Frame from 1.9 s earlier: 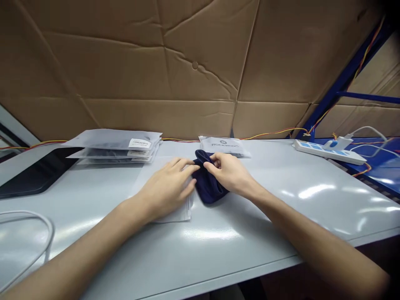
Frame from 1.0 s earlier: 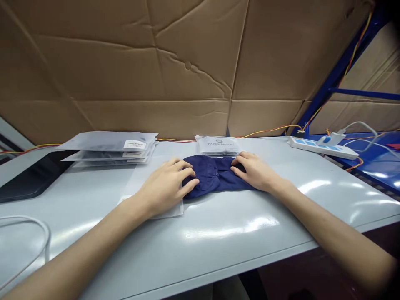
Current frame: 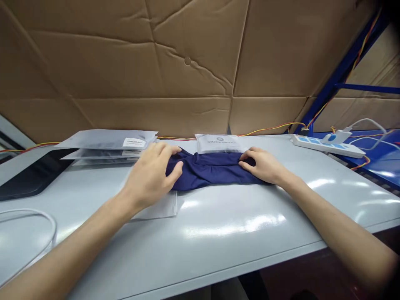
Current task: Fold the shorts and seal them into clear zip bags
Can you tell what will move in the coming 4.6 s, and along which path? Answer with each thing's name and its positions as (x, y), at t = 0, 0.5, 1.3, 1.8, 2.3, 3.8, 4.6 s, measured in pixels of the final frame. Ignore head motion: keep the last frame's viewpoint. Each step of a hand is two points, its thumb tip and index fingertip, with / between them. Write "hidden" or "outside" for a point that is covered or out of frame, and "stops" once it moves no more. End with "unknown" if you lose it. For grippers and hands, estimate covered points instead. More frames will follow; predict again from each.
navy blue shorts: (212, 170) (210, 169) (213, 178) (218, 180) (212, 188) (207, 213) (207, 207)
left hand: (179, 161)/(179, 152) (176, 165)/(174, 164) (175, 168)/(169, 189) (185, 175)/(188, 172) (184, 173)/(182, 177) (183, 168)/(182, 171) (190, 179)/(187, 168)
right hand: (242, 162)/(241, 163) (245, 166)/(240, 164) (254, 164)/(259, 169) (244, 167)/(242, 163) (240, 172)/(238, 170) (245, 163)/(242, 161) (237, 166)/(235, 162)

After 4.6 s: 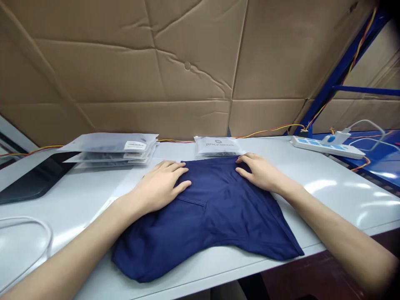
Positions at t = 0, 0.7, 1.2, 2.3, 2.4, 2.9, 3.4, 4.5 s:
navy blue shorts: (208, 210) (210, 209) (209, 209) (206, 216) (206, 216) (205, 214) (207, 196) (208, 187)
left hand: (190, 182)/(187, 171) (190, 183)/(188, 171) (190, 183)/(189, 171) (182, 169)/(184, 165) (182, 167)/(183, 165) (187, 173)/(188, 173) (188, 172)/(188, 172) (186, 175)/(189, 173)
right hand: (237, 169)/(235, 165) (237, 168)/(235, 164) (237, 169)/(235, 164) (241, 161)/(238, 160) (241, 160)/(240, 159) (250, 170)/(251, 173) (244, 164)/(242, 166) (244, 165)/(243, 167)

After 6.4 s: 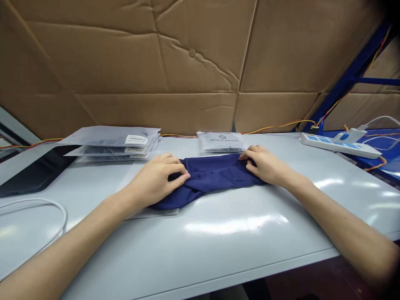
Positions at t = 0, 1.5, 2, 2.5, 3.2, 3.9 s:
navy blue shorts: (209, 176) (205, 177) (203, 175) (210, 171) (231, 170) (232, 169)
left hand: (188, 174)/(186, 179) (158, 174)/(150, 175) (151, 164)/(147, 164) (175, 139)/(172, 142) (222, 177)/(214, 159) (223, 175)/(211, 159)
right hand: (248, 162)/(240, 163) (246, 157)/(250, 153) (247, 157)/(248, 155) (247, 156)/(248, 153) (247, 153)/(250, 149) (249, 152)/(251, 150)

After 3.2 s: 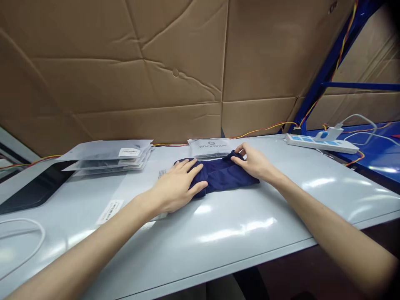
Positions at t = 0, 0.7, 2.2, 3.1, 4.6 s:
navy blue shorts: (217, 174) (219, 174) (197, 186) (212, 194) (185, 201)
frosted zip bag with barcode label: (141, 188) (141, 188) (132, 198) (146, 180) (125, 189)
left hand: (206, 182)/(201, 165) (208, 180)/(199, 165) (173, 176)/(166, 173) (176, 180)/(177, 180) (180, 171)/(179, 175)
right hand: (232, 157)/(235, 153) (233, 156)/(236, 154) (194, 169)/(192, 173) (208, 177)/(202, 174) (188, 189)/(189, 198)

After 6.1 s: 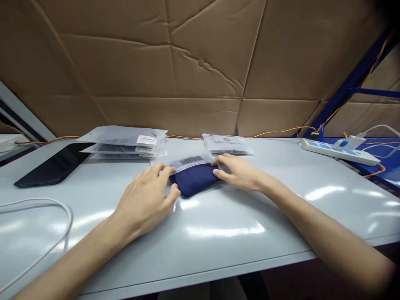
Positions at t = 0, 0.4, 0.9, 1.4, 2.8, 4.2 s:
frosted zip bag with barcode label: (184, 165) (188, 168) (189, 169) (188, 170) (186, 170) (186, 176)
left hand: (176, 182)/(175, 173) (182, 187)/(174, 179) (174, 183)/(173, 179) (182, 189)/(180, 186) (185, 190)/(176, 193) (186, 208)/(191, 211)
right hand: (215, 172)/(211, 166) (215, 179)/(215, 169) (207, 187)/(210, 171) (211, 180)/(211, 170) (190, 196)/(192, 186) (222, 157)/(222, 162)

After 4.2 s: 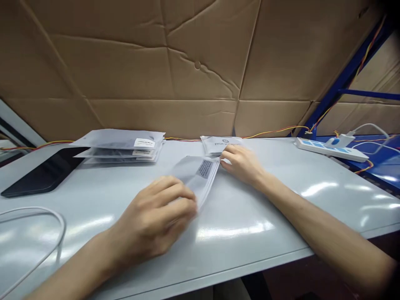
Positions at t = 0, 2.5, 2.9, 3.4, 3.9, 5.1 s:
frosted zip bag with barcode label: (189, 179) (136, 130) stops
filled zip bag with printed logo: (221, 145) (220, 164) (215, 177) (214, 191) (217, 191) (202, 175)
left hand: (189, 211)/(195, 214) (118, 99)/(109, 94) (210, 172)/(207, 157) (207, 188)/(221, 171) (227, 200)/(228, 174) (202, 171)/(196, 158)
right hand: (222, 158)/(222, 163) (219, 166)/(219, 164) (222, 157)/(221, 165) (226, 156)/(226, 161) (228, 154)/(228, 162) (223, 181)/(233, 188)

